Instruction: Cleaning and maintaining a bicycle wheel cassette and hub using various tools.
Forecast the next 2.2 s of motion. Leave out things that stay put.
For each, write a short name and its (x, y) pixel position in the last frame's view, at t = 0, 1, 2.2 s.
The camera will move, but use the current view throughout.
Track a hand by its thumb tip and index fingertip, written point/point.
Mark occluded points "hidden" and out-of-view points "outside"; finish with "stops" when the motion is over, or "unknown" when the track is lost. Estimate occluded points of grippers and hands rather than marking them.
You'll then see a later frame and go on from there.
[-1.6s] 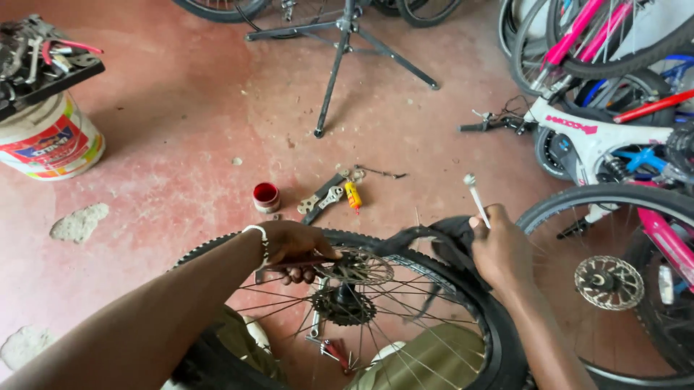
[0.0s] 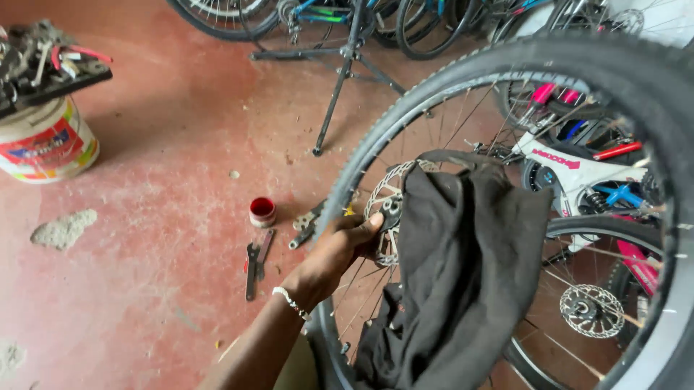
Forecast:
bicycle wheel with disc rotor: (455, 222) (438, 226) (430, 226)
left hand: (384, 218)/(382, 236) (354, 240)/(361, 240) (357, 232)/(363, 234)

